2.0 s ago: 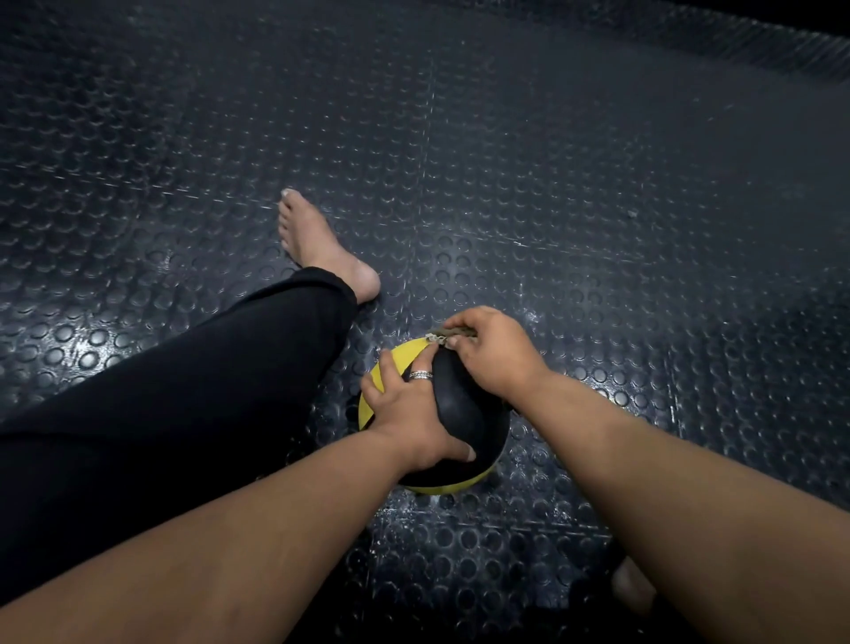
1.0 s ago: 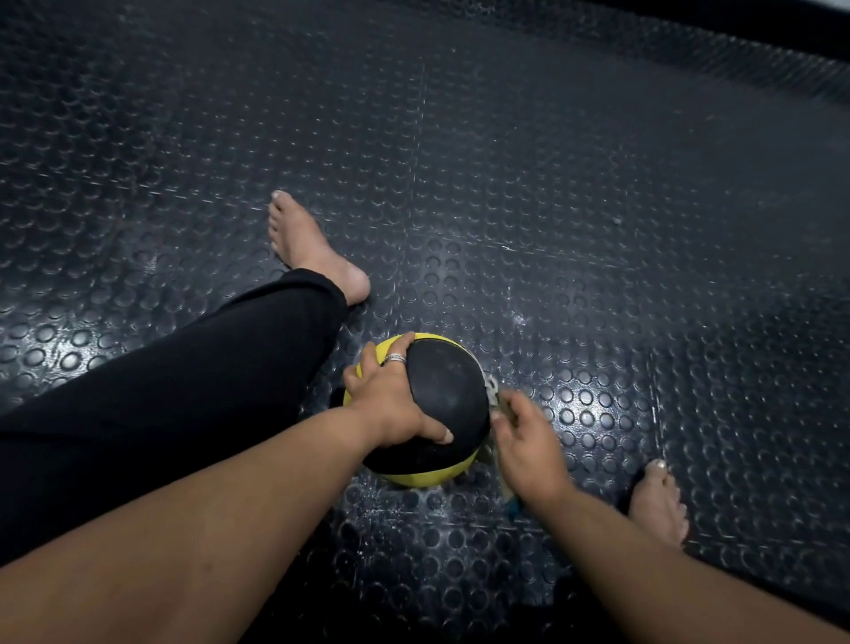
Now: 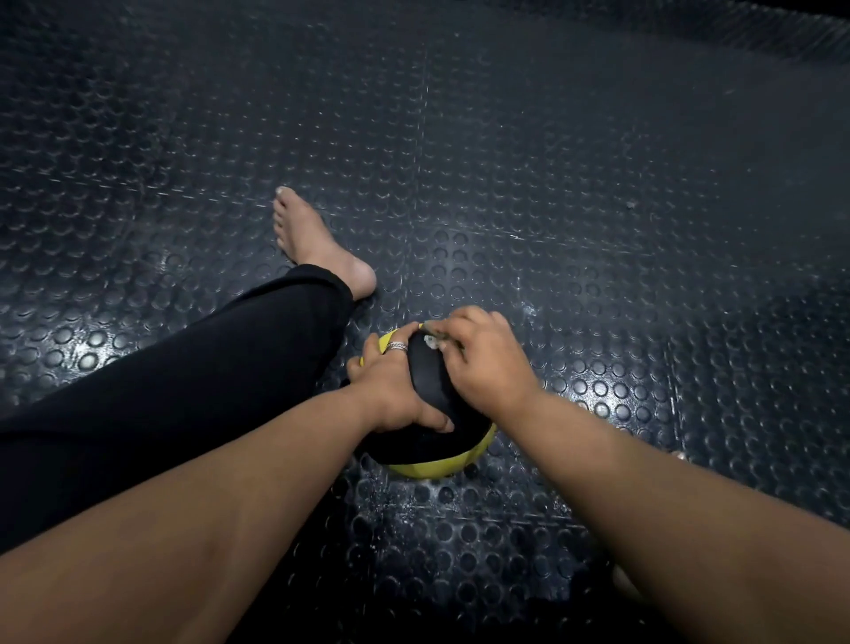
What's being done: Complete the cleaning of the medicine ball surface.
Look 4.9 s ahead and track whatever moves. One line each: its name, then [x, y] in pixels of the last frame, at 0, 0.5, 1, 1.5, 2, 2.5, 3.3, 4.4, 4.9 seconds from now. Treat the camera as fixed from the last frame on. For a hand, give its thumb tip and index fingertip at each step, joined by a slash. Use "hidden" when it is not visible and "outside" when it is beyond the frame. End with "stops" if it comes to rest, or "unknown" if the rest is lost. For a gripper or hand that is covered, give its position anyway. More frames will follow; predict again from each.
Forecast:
yellow and black medicine ball: [425, 400] [425, 402] [416, 395] [420, 388] [425, 376] [416, 361] [413, 340] [407, 337] [408, 333]
beige cleaning cloth with teal patch: [433, 339] [419, 358] [466, 378] [502, 430] [473, 335] [530, 410] [480, 351] [449, 295] [515, 398]
left hand: [447, 427]/[416, 319] [449, 434]/[420, 321] [436, 420]/[410, 315] [443, 400]/[408, 313] [449, 344]/[380, 316] [425, 307]/[377, 283] [435, 271]/[402, 263] [421, 269]/[394, 265] [425, 251]/[392, 260]
right hand: [445, 336]/[426, 324] [429, 355]/[413, 345] [474, 386]/[461, 364] [499, 385]/[497, 375] [482, 330]/[475, 312] [548, 373]/[542, 364] [494, 310]/[491, 299] [459, 291]/[449, 281] [537, 361]/[531, 356]

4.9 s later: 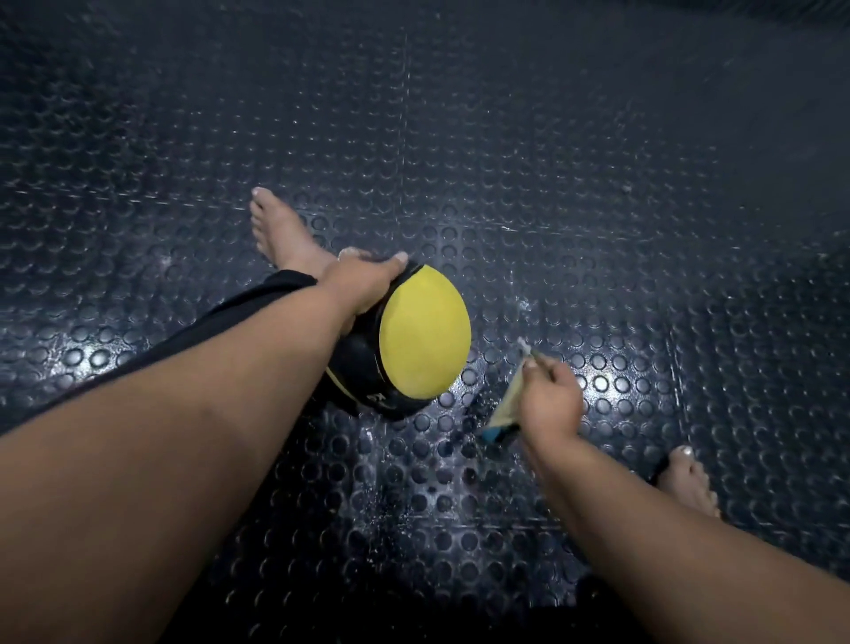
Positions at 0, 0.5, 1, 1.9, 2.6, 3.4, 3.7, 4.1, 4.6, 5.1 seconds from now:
yellow and black medicine ball: [396, 339] [409, 337] [411, 349] [409, 338] [412, 338] [432, 472] [416, 422] [393, 425] stops
beige cleaning cloth with teal patch: [511, 401] [489, 382] [477, 386] [468, 362] [447, 379] [481, 445] [486, 473] [477, 499] [445, 467] [439, 437]
left hand: [408, 251]/[376, 262] [408, 252]/[370, 259] [428, 298]/[409, 272] [446, 298]/[399, 264] [449, 292]/[402, 260] [485, 297]/[365, 204] [423, 425]/[398, 357] [418, 437]/[369, 347] [413, 450]/[354, 347] [400, 444]/[349, 345]
right hand: [533, 362]/[526, 357] [496, 384]/[487, 356] [488, 345]/[490, 330] [491, 324]/[485, 318] [477, 334]/[474, 322] [484, 411]/[478, 381] [490, 436]/[481, 390] [500, 457]/[496, 424] [466, 415]/[474, 387] [449, 402]/[443, 379]

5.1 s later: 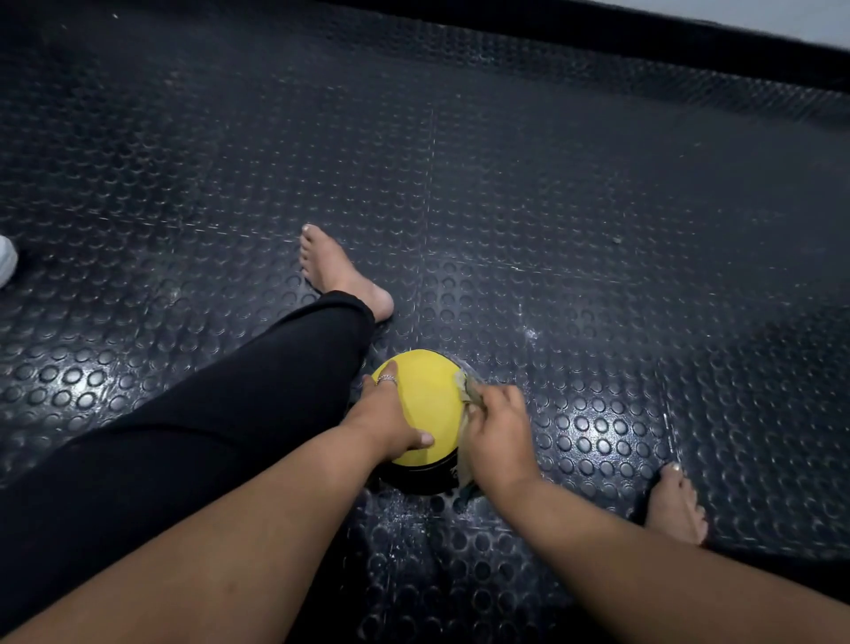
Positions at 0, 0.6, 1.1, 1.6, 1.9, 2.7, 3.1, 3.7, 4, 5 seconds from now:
yellow and black medicine ball: [425, 420] [433, 419] [432, 380] [431, 382] [430, 382] [427, 375] stops
beige cleaning cloth with teal patch: [466, 432] [492, 448] [498, 440] [467, 353] [466, 366] [454, 346] [474, 361] [452, 364] [479, 355] [462, 354]
left hand: [431, 438]/[388, 355] [444, 421]/[386, 351] [459, 411]/[403, 323] [456, 431]/[433, 326] [455, 428]/[429, 325] [453, 417]/[421, 316] [460, 417]/[425, 319] stops
right hand: [476, 401]/[469, 384] [487, 403]/[477, 412] [498, 416]/[490, 391] [479, 348]/[470, 330] [472, 355]/[468, 339] [463, 338]/[453, 326] [479, 324]/[474, 323] [463, 342]/[444, 332] [477, 318]/[465, 314] [470, 323]/[456, 319]

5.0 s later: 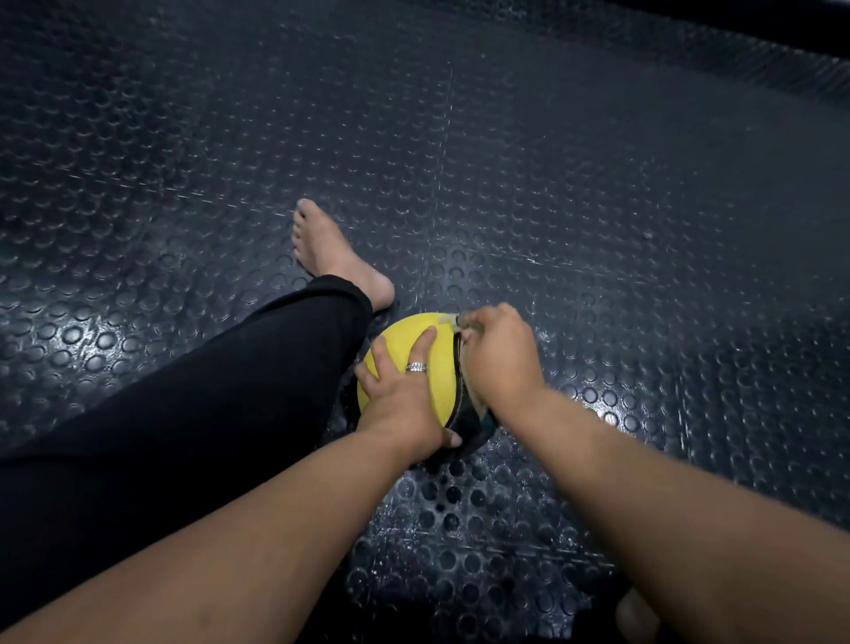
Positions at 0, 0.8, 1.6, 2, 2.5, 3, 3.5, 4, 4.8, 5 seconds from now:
yellow and black medicine ball: [429, 385] [432, 386] [430, 384] [425, 369] [422, 351] stops
beige cleaning cloth with teal patch: [466, 364] [485, 377] [519, 351] [449, 352] [455, 334] [447, 334] [439, 291] [459, 322] [454, 329] [448, 318]
left hand: [460, 438]/[431, 322] [462, 438]/[438, 324] [462, 424]/[426, 311] [456, 390]/[398, 298] [457, 401]/[415, 284] [445, 395]/[410, 281] [454, 400]/[422, 285] [448, 396]/[420, 282] [445, 397]/[431, 286] [452, 403]/[427, 283]
right hand: [478, 329]/[461, 323] [488, 328]/[480, 322] [510, 316]/[509, 312] [464, 363]/[448, 345] [464, 345]/[451, 329] [459, 345]/[446, 329] [451, 287]/[442, 281] [466, 332]/[459, 309] [465, 316]/[450, 301] [460, 319]/[446, 303]

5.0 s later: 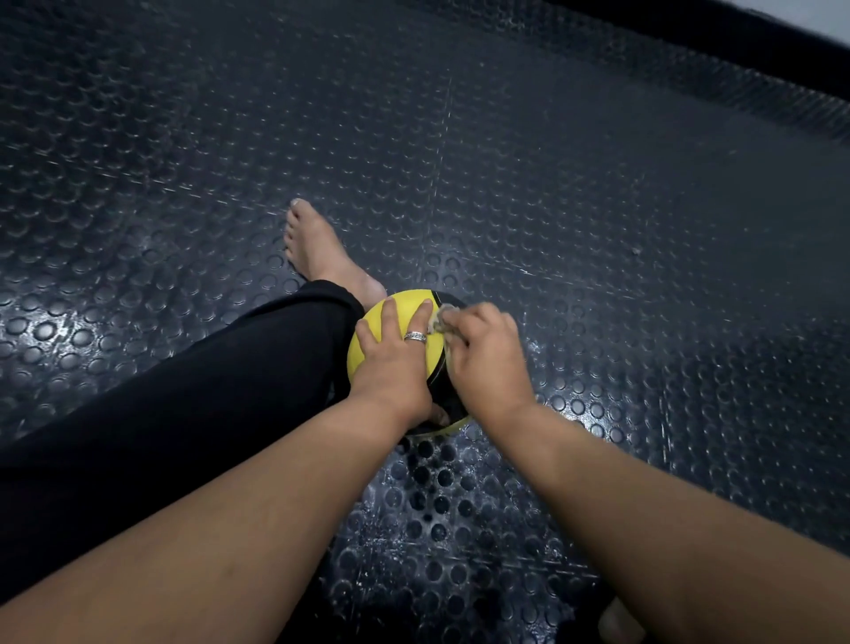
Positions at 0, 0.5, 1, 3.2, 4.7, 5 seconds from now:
yellow and black medicine ball: [420, 363] [424, 366] [448, 366] stops
beige cleaning cloth with teal patch: [445, 329] [494, 413] [515, 391] [485, 384] [494, 382] [472, 329]
left hand: [445, 414]/[424, 293] [465, 341]/[419, 292] [462, 327]/[402, 289] [459, 422]/[455, 293] [480, 412]/[456, 278] [465, 393]/[478, 318]
right hand: [457, 331]/[443, 314] [506, 386]/[491, 389] [518, 359]/[509, 354] [501, 335]/[496, 322] [518, 338]/[514, 327] [480, 335]/[467, 317]

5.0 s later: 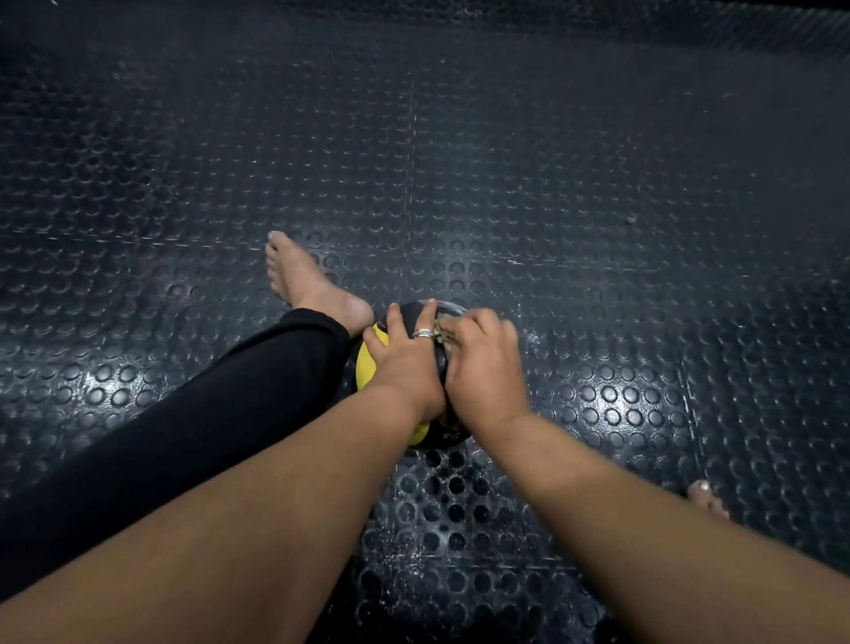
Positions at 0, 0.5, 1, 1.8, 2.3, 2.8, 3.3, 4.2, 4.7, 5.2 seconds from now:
yellow and black medicine ball: [426, 373] [420, 377] [424, 375] [422, 376] [426, 375] [428, 377] [427, 377] [431, 381] [431, 410] [429, 408]
beige cleaning cloth with teal patch: [448, 335] [431, 333] [469, 382] [482, 393] [449, 332] [473, 391] [462, 366] [529, 440] [506, 410] [451, 435]
left hand: [452, 399]/[457, 321] [446, 427]/[417, 299] [441, 415]/[398, 289] [449, 427]/[420, 295] [449, 419]/[434, 291] [457, 434]/[444, 312] [449, 431]/[444, 312] [470, 425]/[435, 302] [450, 472]/[467, 340] [452, 415]/[454, 334]
right hand: [457, 339]/[442, 322] [442, 319]/[420, 313] [473, 377]/[466, 360] [478, 351]/[474, 337] [459, 330]/[454, 314] [473, 345]/[469, 327] [464, 366]/[459, 354] [541, 401]/[537, 399] [488, 371]/[478, 347] [463, 386]/[457, 368]

